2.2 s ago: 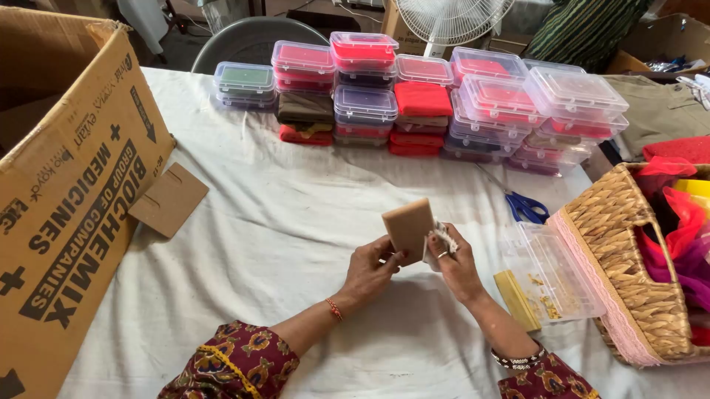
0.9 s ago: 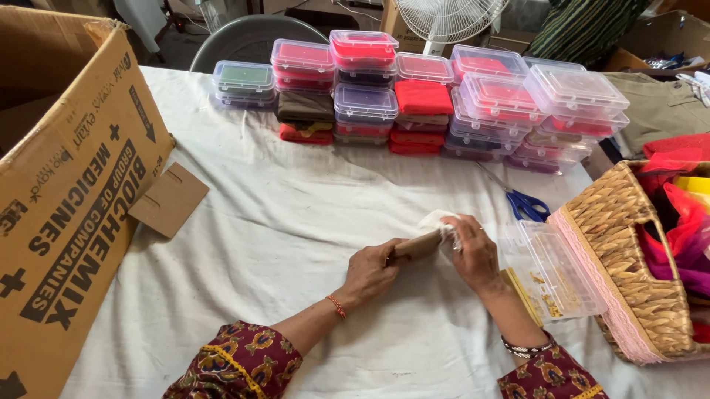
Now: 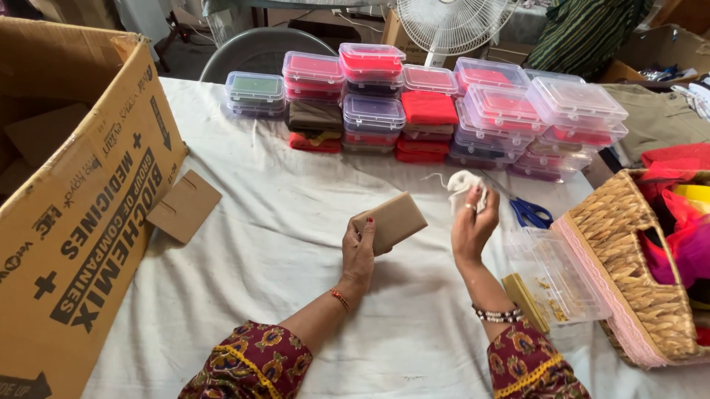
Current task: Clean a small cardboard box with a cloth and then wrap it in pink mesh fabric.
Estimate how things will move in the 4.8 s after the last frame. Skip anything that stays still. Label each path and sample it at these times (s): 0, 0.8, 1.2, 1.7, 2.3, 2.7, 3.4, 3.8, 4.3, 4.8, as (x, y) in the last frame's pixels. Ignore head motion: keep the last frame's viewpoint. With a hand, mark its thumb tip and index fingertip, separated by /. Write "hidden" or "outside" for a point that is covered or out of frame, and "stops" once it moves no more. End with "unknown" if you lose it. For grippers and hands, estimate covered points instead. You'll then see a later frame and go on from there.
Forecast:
small brown cardboard box: (390, 223) (400, 227) (404, 228) (400, 227) (398, 234) (392, 232) (401, 231) (392, 243) (399, 229) (400, 235)
white cleaning cloth: (464, 188) (441, 203) (368, 228) (449, 193) (407, 210) (397, 227) (439, 197) (373, 230) (429, 209) (414, 209)
left hand: (370, 217)/(375, 214) (388, 225)/(391, 215) (384, 231)/(385, 227) (389, 225)/(391, 215) (391, 228)/(394, 219) (387, 227)/(390, 225) (389, 226)/(391, 217) (386, 236)/(391, 231) (388, 224)/(388, 216) (391, 229)/(394, 220)
right hand: (475, 189)/(470, 183) (445, 197)/(445, 198) (374, 243)/(369, 224) (447, 198)/(446, 199) (415, 210)/(412, 203) (405, 224)/(405, 209) (445, 201)/(441, 199) (385, 238)/(377, 218) (441, 208)/(440, 201) (426, 208)/(422, 201)

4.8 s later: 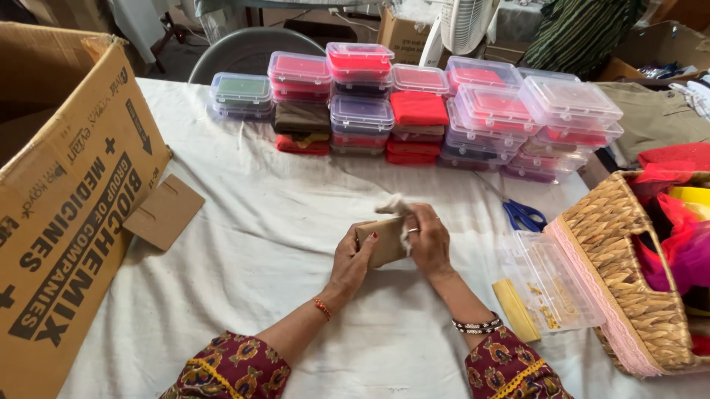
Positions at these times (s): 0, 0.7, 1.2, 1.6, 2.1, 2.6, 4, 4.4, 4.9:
small brown cardboard box: (384, 241) (377, 248) (380, 234) (374, 253) (386, 236) (381, 244) (392, 242) (387, 246) (392, 241)
white cleaning cloth: (398, 214) (358, 227) (416, 203) (355, 239) (420, 209) (391, 237) (373, 248) (400, 233) (370, 243)
left hand: (375, 234)/(378, 225) (373, 241)/(378, 237) (372, 234)/(372, 220) (377, 249)/(377, 241) (375, 234)/(378, 223) (380, 240)/(386, 233) stops
right hand: (410, 212)/(407, 205) (375, 235)/(370, 219) (434, 206)/(432, 200) (372, 241)/(366, 229) (439, 203)/(436, 209) (388, 228)/(385, 223) (387, 235)/(386, 224) (393, 226)/(396, 218) (374, 253)/(374, 237)

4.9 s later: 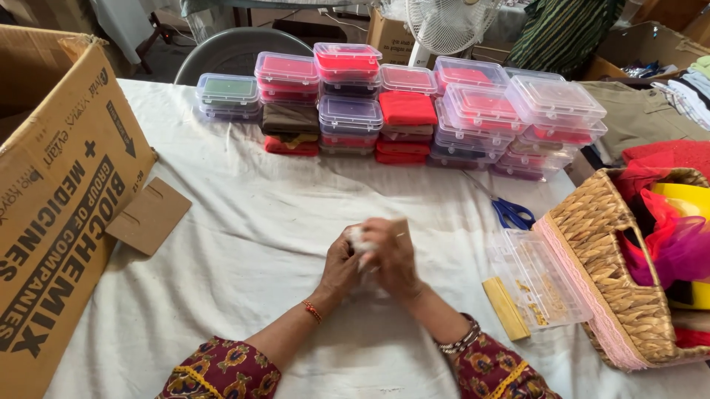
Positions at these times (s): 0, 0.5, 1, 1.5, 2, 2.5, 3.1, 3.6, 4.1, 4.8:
small brown cardboard box: (382, 241) (382, 240) (386, 244) (388, 246) (380, 247) (380, 243) (370, 228) (369, 242) (349, 232) (370, 238)
white cleaning cloth: (359, 243) (409, 223) (367, 241) (418, 215) (377, 230) (364, 239) (421, 197) (365, 233) (353, 211) (376, 220)
left hand: (372, 242)/(374, 231) (370, 237)/(375, 228) (378, 258)/(376, 243) (383, 258)/(381, 234) (382, 263)/(379, 242) (374, 259)/(373, 248) (369, 239)/(361, 222) (369, 246)/(364, 236) (353, 232)/(345, 218) (364, 247)/(363, 227)
right hand: (363, 252)/(363, 236) (412, 206)/(411, 208) (367, 237)/(367, 229) (427, 207)/(426, 207) (381, 225)/(385, 223) (381, 232)/(384, 220) (429, 208)/(425, 205) (395, 224)/(381, 212) (383, 231)/(374, 214) (382, 231)/(379, 211)

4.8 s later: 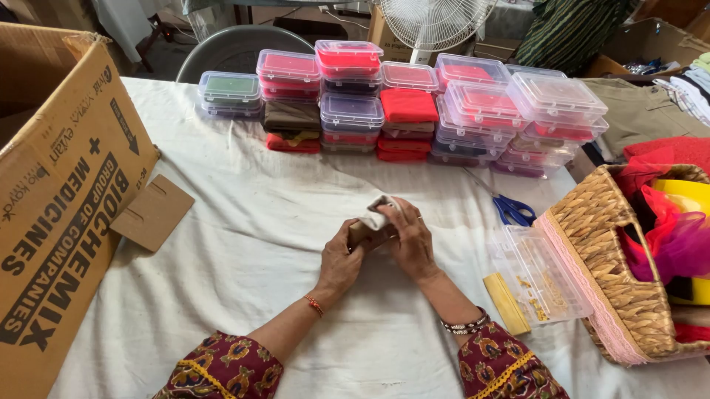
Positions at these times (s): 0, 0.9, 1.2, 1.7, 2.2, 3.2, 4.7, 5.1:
white cleaning cloth: (376, 215) (400, 215) (363, 238) (379, 229) (394, 220) (374, 232) (400, 216) (387, 229)
right hand: (382, 226)/(379, 205) (403, 218)/(404, 202) (363, 239)/(365, 231) (384, 226)/(382, 218) (403, 223)/(397, 215) (378, 236)/(375, 227) (391, 217)/(403, 205) (378, 226)/(386, 216)

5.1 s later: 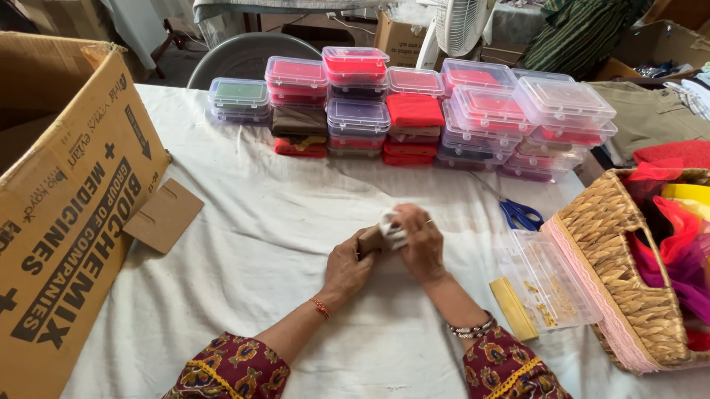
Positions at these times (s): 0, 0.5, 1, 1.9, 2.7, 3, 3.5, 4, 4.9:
small brown cardboard box: (376, 236) (380, 227) (368, 221) (361, 227) (380, 228) (378, 226) (374, 233) (363, 220) (367, 229)
white cleaning cloth: (393, 231) (367, 242) (362, 238) (379, 217) (415, 206) (372, 221) (378, 224) (401, 211) (391, 218)
left hand: (377, 251)/(376, 228) (377, 247)/(372, 243) (360, 227)/(366, 222) (355, 221)/(363, 218) (376, 240)/(377, 224) (375, 242)/(376, 236) (374, 238)/(374, 226) (370, 235)/(380, 226) (366, 231)/(364, 215)
right hand: (384, 228)/(392, 218) (370, 238)/(371, 234) (365, 247)/(369, 230) (386, 224)/(376, 211) (423, 209)/(417, 197) (378, 229)/(370, 220) (400, 225)/(389, 212) (408, 209)/(403, 200) (384, 225)/(399, 206)

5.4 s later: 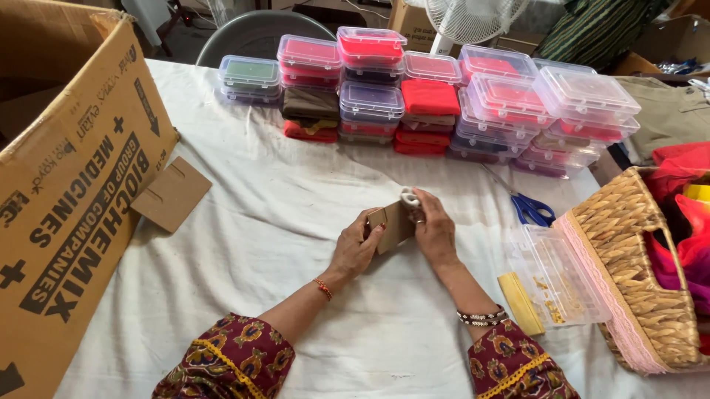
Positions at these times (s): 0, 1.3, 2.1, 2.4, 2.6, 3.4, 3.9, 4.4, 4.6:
small brown cardboard box: (390, 226) (386, 216) (369, 218) (369, 218) (369, 218) (369, 218) (369, 218) hidden hidden
small brown cardboard box: (172, 194) (172, 194) (172, 194) (172, 194) (171, 201) (377, 225) (386, 227) (366, 212) (361, 209)
left hand: (382, 226)/(381, 211) (371, 217)/(374, 207) (339, 197)/(332, 178) (243, 170)/(225, 150) (202, 191)/(185, 163) (377, 231)/(367, 196) (362, 248)/(365, 197) (374, 239)/(357, 184) (363, 234)/(343, 190)

